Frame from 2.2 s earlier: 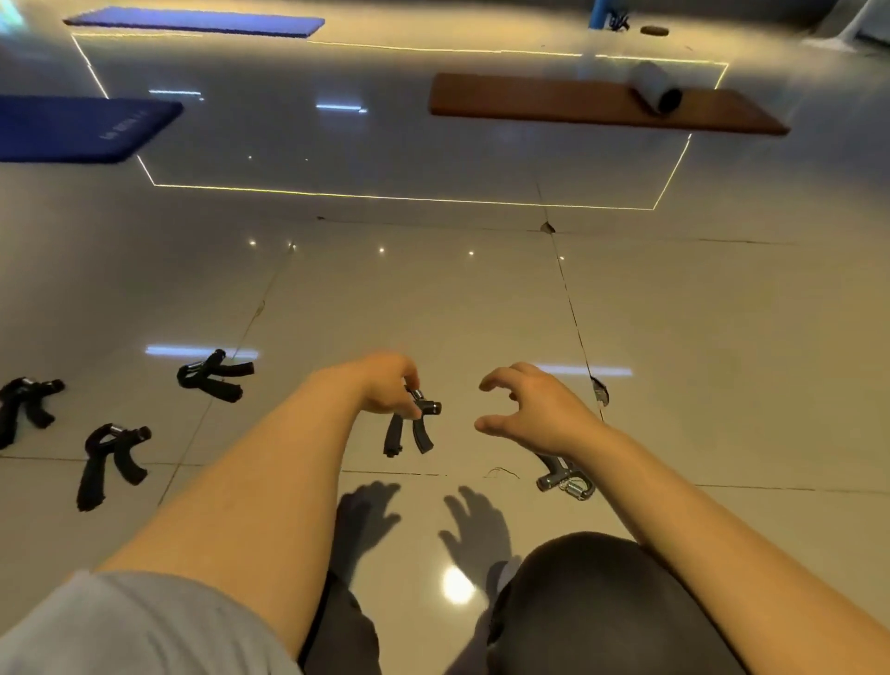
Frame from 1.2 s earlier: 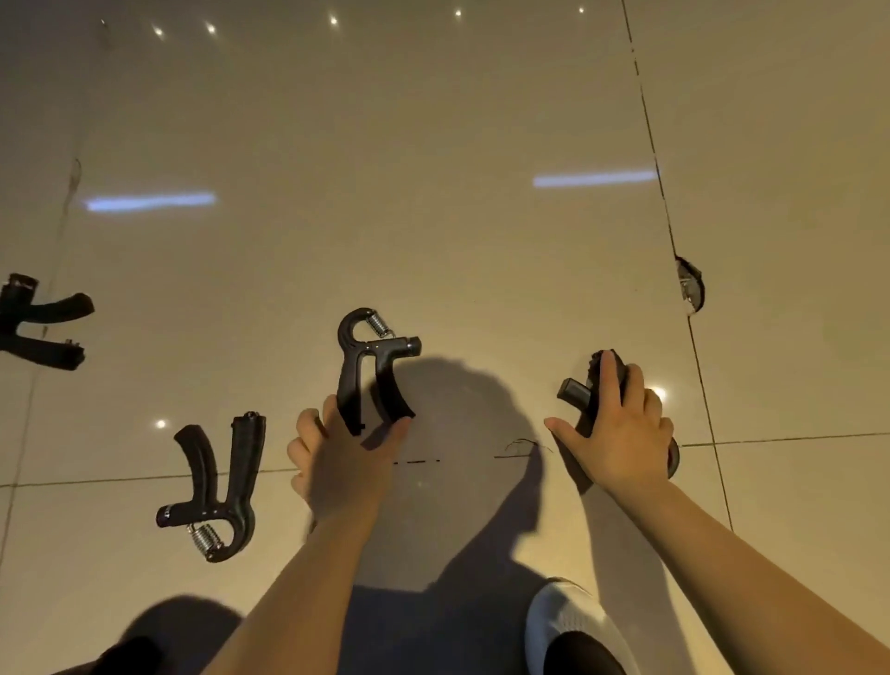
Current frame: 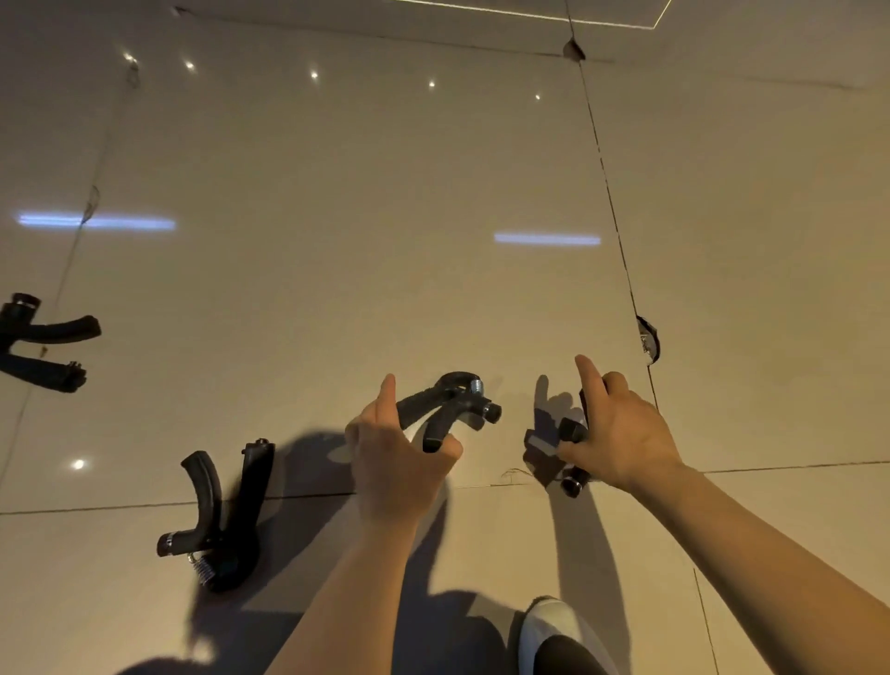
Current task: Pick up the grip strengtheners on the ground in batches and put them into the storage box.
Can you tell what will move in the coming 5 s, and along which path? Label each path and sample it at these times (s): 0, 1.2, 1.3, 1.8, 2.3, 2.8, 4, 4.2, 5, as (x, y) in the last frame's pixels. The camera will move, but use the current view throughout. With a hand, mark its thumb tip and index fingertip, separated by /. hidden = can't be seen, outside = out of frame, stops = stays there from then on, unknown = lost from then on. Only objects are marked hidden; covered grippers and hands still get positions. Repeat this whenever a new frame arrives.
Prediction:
black grip strengthener: (448, 401) hidden hidden hidden hidden outside outside outside outside
black grip strengthener: (574, 445) hidden hidden hidden hidden outside outside outside outside

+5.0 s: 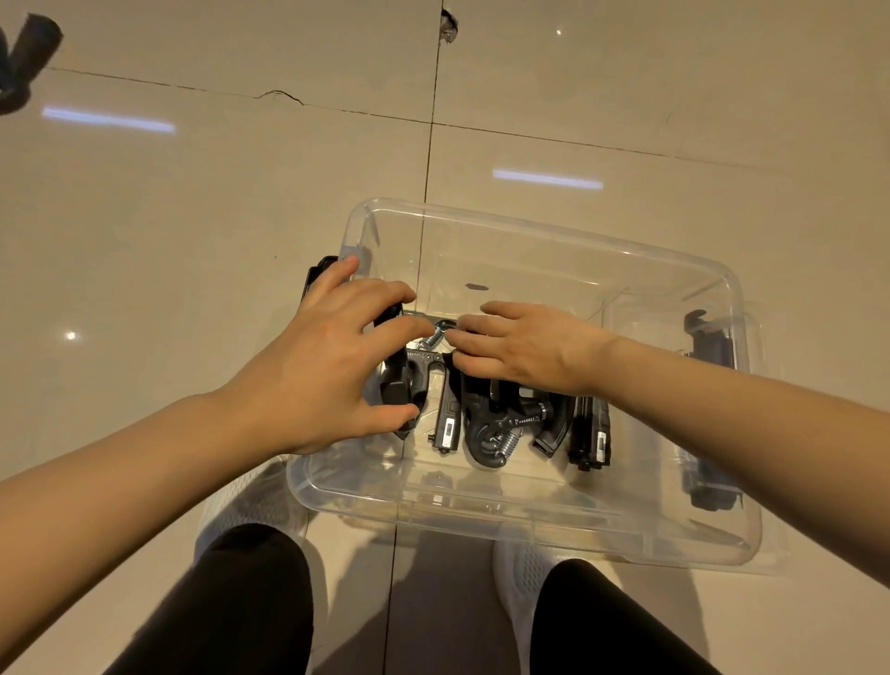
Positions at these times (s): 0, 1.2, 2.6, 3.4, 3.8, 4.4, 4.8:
black grip strengthener: (395, 367) (391, 379) (429, 342) (386, 370) (392, 372) (396, 380) (404, 381)
black grip strengthener: (501, 415) (521, 384) (463, 398) stops
left hand: (422, 404)/(425, 329) (427, 415)/(433, 326) (418, 457)/(383, 314) (402, 444)/(360, 301) (399, 432)/(361, 306) (393, 432)/(362, 309) (382, 418)/(361, 309)
right hand: (521, 357)/(456, 347) (524, 415)/(521, 372) (502, 323)/(502, 299) (405, 357)/(399, 307) (407, 343)/(419, 333) (398, 365)/(406, 337) (429, 368)/(420, 345)

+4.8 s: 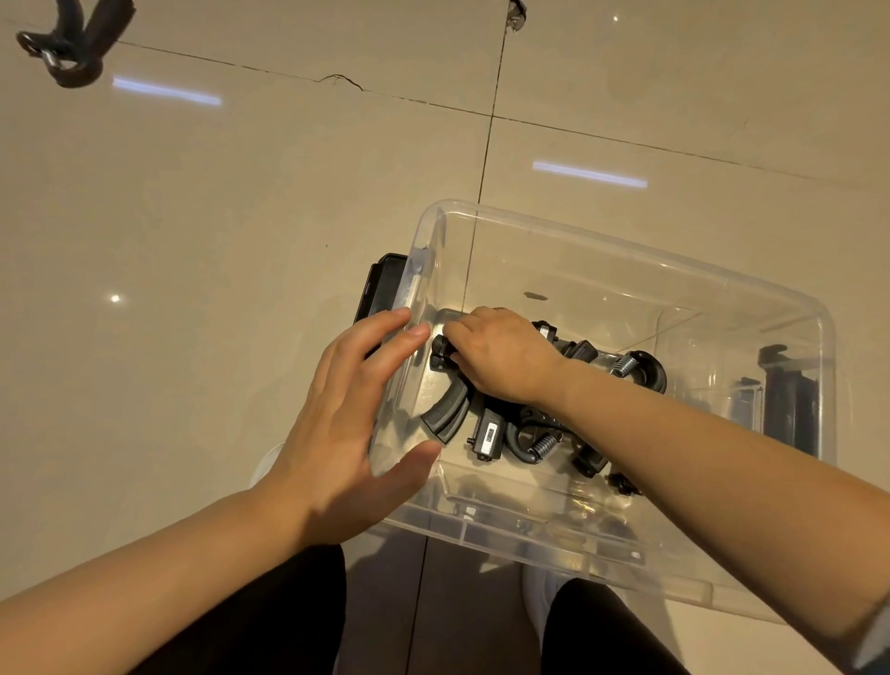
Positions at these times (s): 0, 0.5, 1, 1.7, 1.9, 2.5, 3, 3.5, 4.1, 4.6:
black grip strengthener: (463, 392) (474, 376) (465, 374) (459, 366) (475, 383) (475, 383) (475, 383) hidden hidden hidden
left hand: (443, 432)/(429, 318) (444, 432)/(439, 324) (441, 426)/(433, 326) (439, 426)/(431, 327) (443, 430)/(438, 328) (434, 429)/(442, 348) unknown
right hand: (473, 372)/(466, 348) (532, 462)/(518, 402) (454, 395)/(449, 398) (448, 433)/(442, 395) (516, 440)/(509, 381) (635, 472)/(606, 428) unknown

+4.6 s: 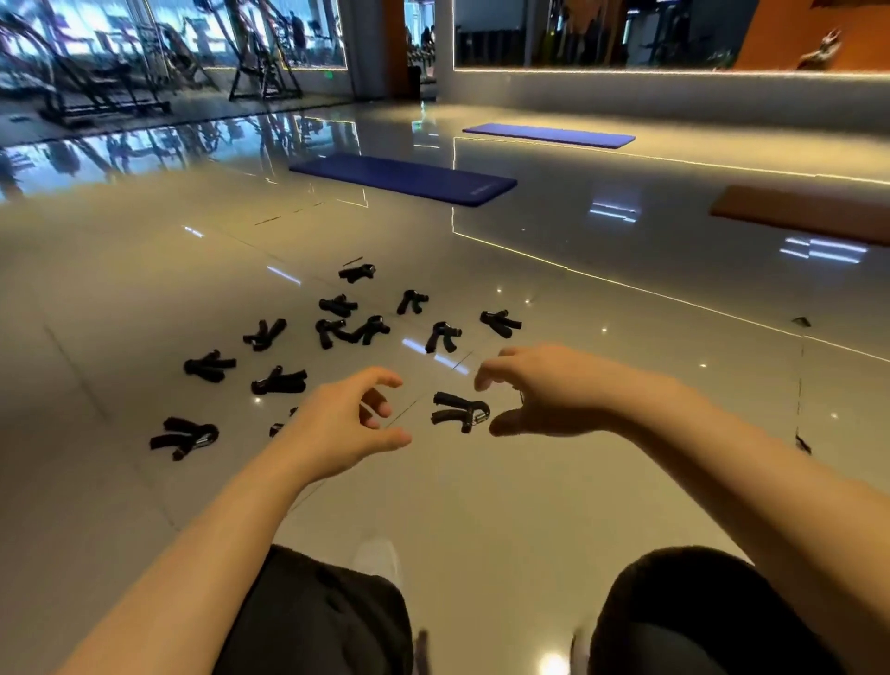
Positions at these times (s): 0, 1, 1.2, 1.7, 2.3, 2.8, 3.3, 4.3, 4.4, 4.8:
black grip strengthener: (538, 388) (538, 388) (538, 388) (536, 386) (520, 406) (526, 416) (526, 416) (514, 398) (512, 395) (507, 392)
left hand: (414, 429)/(409, 375) (445, 361)/(461, 340) (446, 358)/(461, 339) (444, 414)/(449, 394) (441, 420)/(447, 398) (441, 431)/(447, 396) (442, 416)/(456, 382) (465, 408)/(478, 386) (462, 406)/(472, 385) (467, 403)/(469, 386)
right hand: (482, 419)/(469, 374) (539, 334)/(533, 315) (541, 334)/(534, 317) (551, 397)/(535, 371) (512, 413)/(525, 400) (549, 428)/(535, 396) (538, 428)/(540, 403) (509, 398)/(511, 382) (505, 395)/(506, 380) (498, 394)/(492, 376)

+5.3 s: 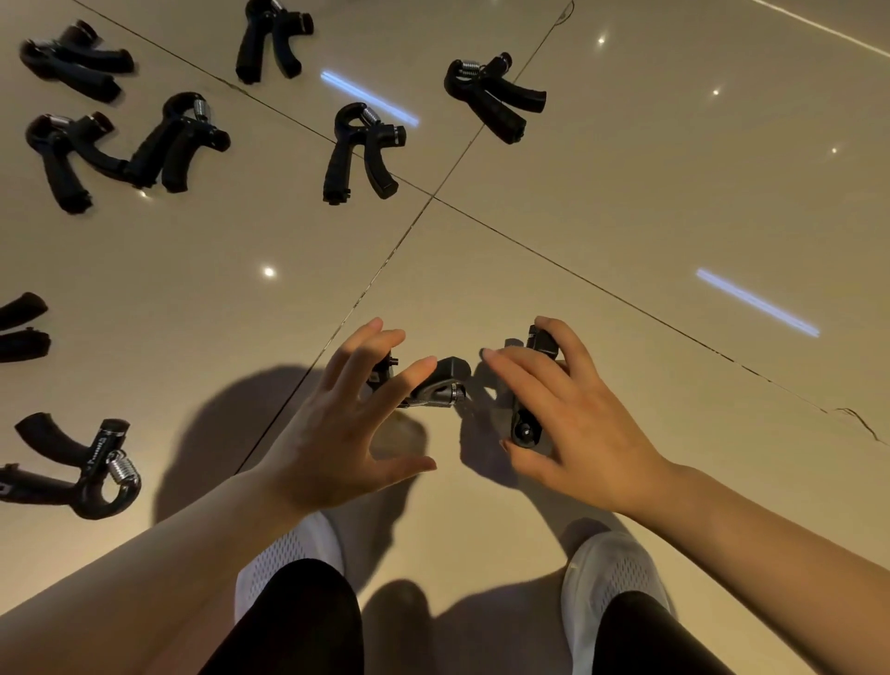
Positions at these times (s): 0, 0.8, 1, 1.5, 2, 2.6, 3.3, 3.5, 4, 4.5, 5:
black grip strengthener: (424, 383) (405, 425) (406, 442) hidden hidden hidden hidden hidden hidden outside outside
black grip strengthener: (533, 390) (513, 407) (556, 415) hidden hidden hidden hidden hidden hidden outside outside
left hand: (442, 459)/(431, 358) (442, 450)/(429, 372) (437, 470)/(445, 393) unknown
right hand: (508, 430)/(491, 356) (505, 467)/(453, 399) (537, 463)/(506, 374) unknown

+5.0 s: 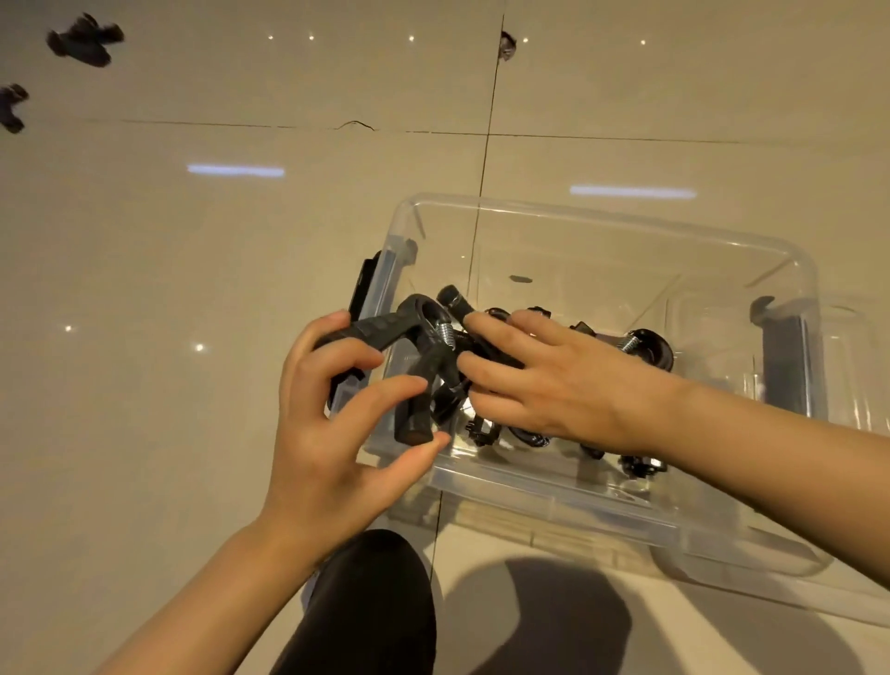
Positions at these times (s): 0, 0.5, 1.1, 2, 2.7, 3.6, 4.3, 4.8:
black grip strengthener: (489, 362) (489, 362) (489, 362) (489, 362) (489, 362) (489, 362) (466, 347) (466, 359)
black grip strengthener: (414, 351) (450, 356) (448, 368) (450, 370) (543, 341) (530, 381) (539, 342) (539, 342)
black grip strengthener: (480, 334) (617, 342) (627, 376) (624, 377) (632, 365) stops
left hand: (442, 423)/(418, 375) (479, 404)/(459, 368) (483, 408)/(455, 376) (481, 409)/(454, 374) (472, 366)/(456, 321) (469, 387)/(456, 357) (443, 363)/(439, 345) (420, 369)/(412, 338)
right hand: (529, 373)/(488, 366) (659, 372)/(610, 359) (635, 447)/(568, 425) (624, 448)/(555, 388) (564, 305)/(563, 276) (572, 360)/(533, 340) (478, 335)/(499, 329) (516, 441)/(449, 373)

